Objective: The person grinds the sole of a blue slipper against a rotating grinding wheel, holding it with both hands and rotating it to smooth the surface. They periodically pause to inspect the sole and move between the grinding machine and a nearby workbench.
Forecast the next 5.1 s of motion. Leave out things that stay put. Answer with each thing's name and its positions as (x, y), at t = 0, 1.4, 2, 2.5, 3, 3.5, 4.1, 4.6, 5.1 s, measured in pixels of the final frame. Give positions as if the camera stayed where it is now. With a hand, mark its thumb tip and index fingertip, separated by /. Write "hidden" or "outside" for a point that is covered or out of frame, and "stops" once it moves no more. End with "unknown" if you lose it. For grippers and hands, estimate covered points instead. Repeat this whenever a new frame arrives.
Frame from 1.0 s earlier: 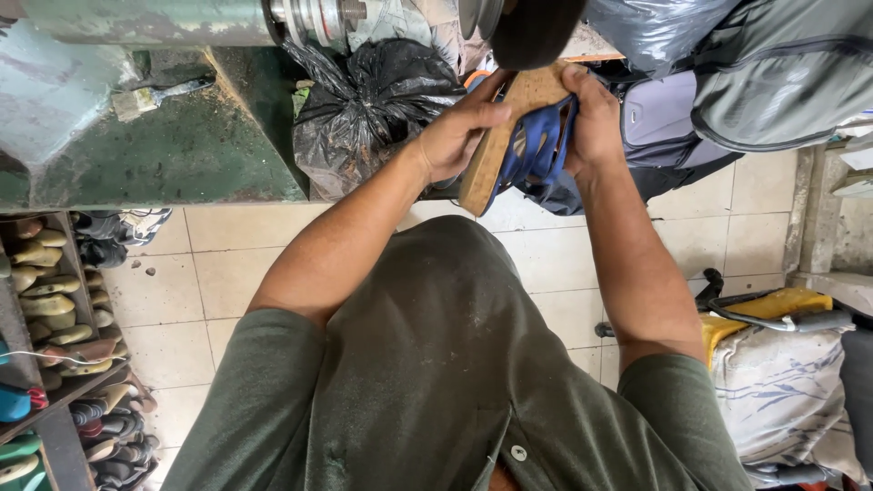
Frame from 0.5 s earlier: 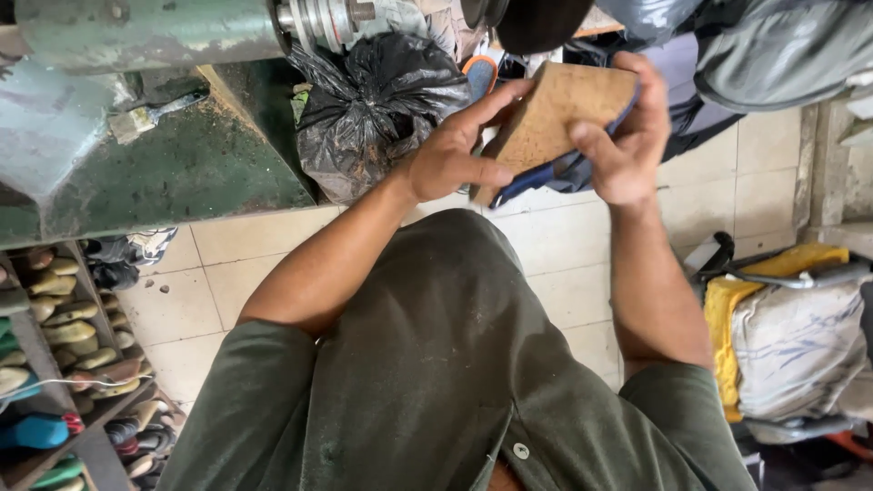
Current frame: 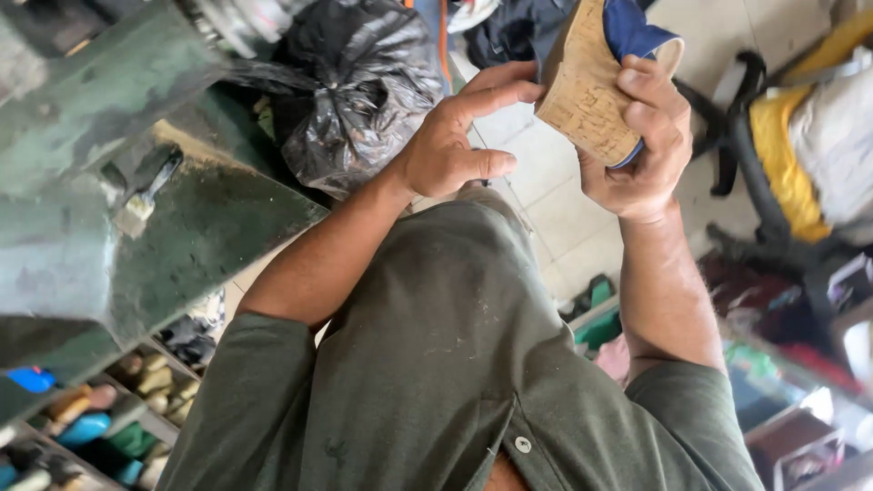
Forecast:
blue strap slipper with cork wedge sole: (604, 75) (441, 346) (280, 345) (259, 328) (354, 340) (511, 319) (587, 307) (645, 297) (524, 299)
left hand: (513, 164)/(538, 93) (442, 377)/(432, 306) outside outside outside (289, 319)/(278, 302) (544, 290)/(550, 266) (600, 277)/(630, 267) (459, 301)/(457, 278)
right hand: (584, 139)/(631, 113) (471, 338)/(486, 311) (289, 333)/(300, 324) (264, 326)/(285, 303) (353, 342)/(396, 320) (545, 336)/(558, 333) (641, 333)/(625, 322) (659, 330)/(684, 302) unknown

